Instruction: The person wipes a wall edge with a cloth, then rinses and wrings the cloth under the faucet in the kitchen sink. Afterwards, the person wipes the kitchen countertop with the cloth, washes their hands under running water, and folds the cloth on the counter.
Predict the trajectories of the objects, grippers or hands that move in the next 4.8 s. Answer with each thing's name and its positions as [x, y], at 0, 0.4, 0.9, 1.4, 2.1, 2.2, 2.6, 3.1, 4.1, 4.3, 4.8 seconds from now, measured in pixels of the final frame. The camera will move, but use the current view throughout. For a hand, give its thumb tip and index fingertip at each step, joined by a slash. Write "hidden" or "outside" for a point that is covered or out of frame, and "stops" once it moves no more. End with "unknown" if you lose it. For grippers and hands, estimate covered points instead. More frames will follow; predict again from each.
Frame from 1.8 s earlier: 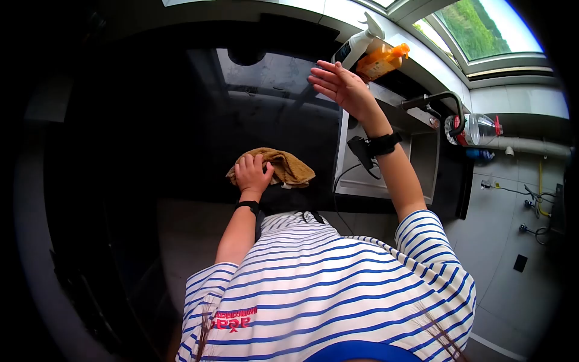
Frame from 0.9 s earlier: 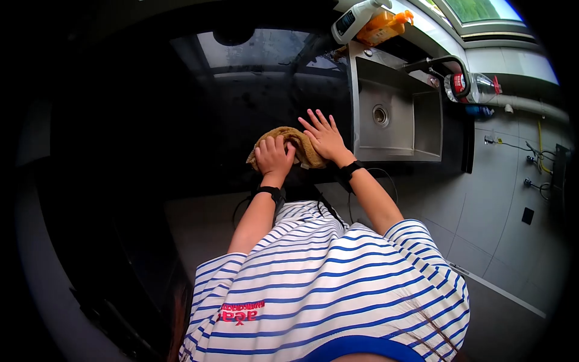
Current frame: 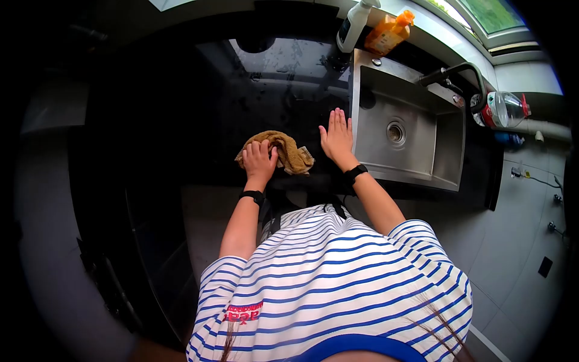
brown cloth: [282, 151] [281, 151] [282, 152] [282, 150] [283, 150] [284, 150] [282, 150] [282, 150] [297, 156] [310, 162] [304, 162]
left hand: [273, 149]/[267, 143] [275, 148]/[267, 142] [274, 149]/[267, 142] [274, 150]/[267, 142] [274, 149]/[267, 142] [274, 149]/[267, 142] [274, 149]/[267, 142] [274, 149]/[267, 142] [291, 145]/[285, 143] [310, 152]/[305, 148] [312, 136]/[305, 137]
right hand: [321, 127]/[332, 111] [316, 103]/[322, 86] [301, 113]/[294, 96] [304, 125]/[291, 109] [347, 115]/[338, 98] [347, 133]/[336, 115] [323, 119]/[307, 102] [307, 132]/[285, 124] [336, 197]/[330, 183] [349, 193]/[348, 179] [451, 164]/[438, 145]

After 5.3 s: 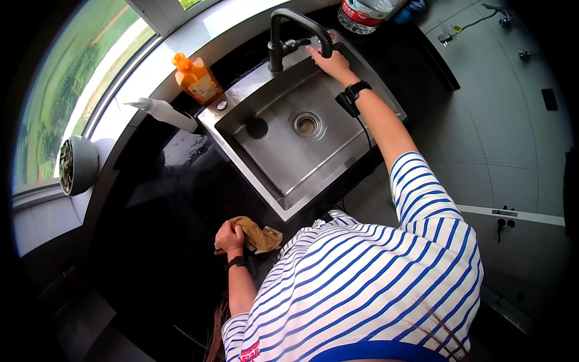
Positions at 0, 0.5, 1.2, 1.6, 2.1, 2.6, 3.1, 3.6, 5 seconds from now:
brown cloth: [253, 235] [253, 235] [252, 235] [252, 234] [253, 235] [237, 238] [237, 238] [237, 238] [252, 234]
left hand: [234, 225]/[233, 228] [234, 225]/[233, 228] [234, 224]/[232, 227] [233, 224]/[232, 227] [232, 224]/[231, 227] [285, 191]/[283, 177] [306, 69]/[318, 72] [299, 77]/[305, 71] [241, 236]/[232, 230]
right hand: [308, 50]/[315, 57] [302, 42]/[312, 49] [324, 84]/[315, 83] [316, 71]/[318, 72] [318, 74]/[309, 67] [330, 80]/[321, 73] [320, 73]/[306, 75] [318, 65]/[309, 69] [234, 160]/[228, 156]

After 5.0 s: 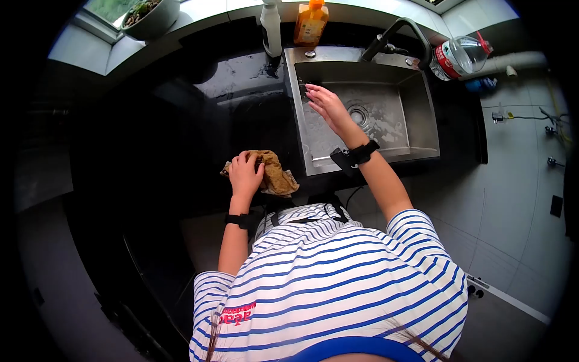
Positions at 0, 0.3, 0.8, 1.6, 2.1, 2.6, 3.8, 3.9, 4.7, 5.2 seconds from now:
brown cloth: [269, 172] [269, 173] [256, 172] stops
left hand: [263, 164]/[256, 154] [260, 164]/[254, 157] [389, 158]/[384, 135] [424, 135]/[412, 148] [395, 84]/[393, 89] [401, 71]/[406, 70] [345, 100]/[352, 87] [305, 113]/[309, 99] [382, 95]/[377, 83] [383, 111]/[374, 97]
right hand: [313, 90]/[305, 86] [403, 86]/[378, 78] [456, 86]/[436, 68] [414, 63]/[417, 58] [401, 52]/[399, 48] [402, 52]/[399, 47] [366, 93]/[355, 90] [330, 98]/[316, 98] [397, 90]/[387, 88] [413, 76]/[408, 70]

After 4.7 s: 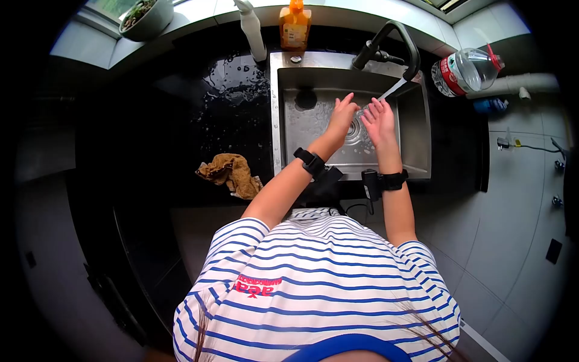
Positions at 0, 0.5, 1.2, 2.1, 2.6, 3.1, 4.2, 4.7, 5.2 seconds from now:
brown cloth: [230, 173] [230, 173] [230, 173] [228, 151] [204, 130] [232, 109] [223, 167] [160, 178] [160, 178]
left hand: [357, 108]/[356, 93] [362, 125]/[356, 108] [259, 156]/[255, 140] [208, 158]/[218, 142] [189, 142]/[194, 125] [212, 112]/[224, 98] [201, 160]/[209, 143] [230, 196]/[228, 192] [220, 196]/[219, 190]
right hand: [380, 102]/[371, 99] [405, 88]/[402, 81] [403, 84]/[399, 77] [243, 157]/[233, 141] [218, 134]/[205, 121] [254, 108]/[250, 96] [254, 108]/[240, 97] [185, 85]/[177, 77] [173, 101]/[161, 95]

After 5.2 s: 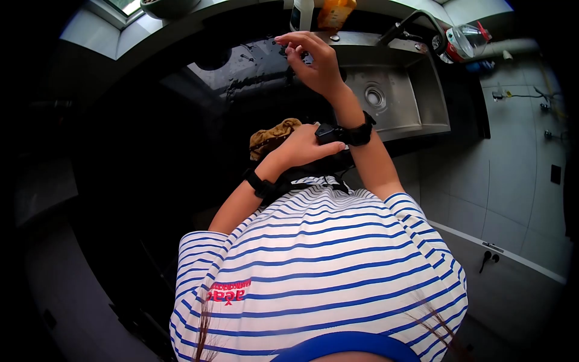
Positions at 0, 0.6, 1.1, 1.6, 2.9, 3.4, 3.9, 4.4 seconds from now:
brown cloth: [274, 137] [274, 137] [284, 139] [288, 124] [273, 107] [270, 81] [260, 68] [257, 75]
left hand: [342, 150]/[327, 149] [324, 149]/[314, 131] [270, 157]/[265, 147] [259, 105]/[251, 102] [271, 116]/[240, 99] [272, 84]/[243, 56] [266, 76]/[237, 47] [263, 77]/[238, 46]
right hand: [292, 50]/[281, 39] [307, 57]/[289, 49] [300, 152]/[299, 139] [314, 94]/[316, 86] [294, 114]/[317, 94] [290, 72]/[308, 51] [273, 61]/[277, 37] [266, 62]/[254, 43]

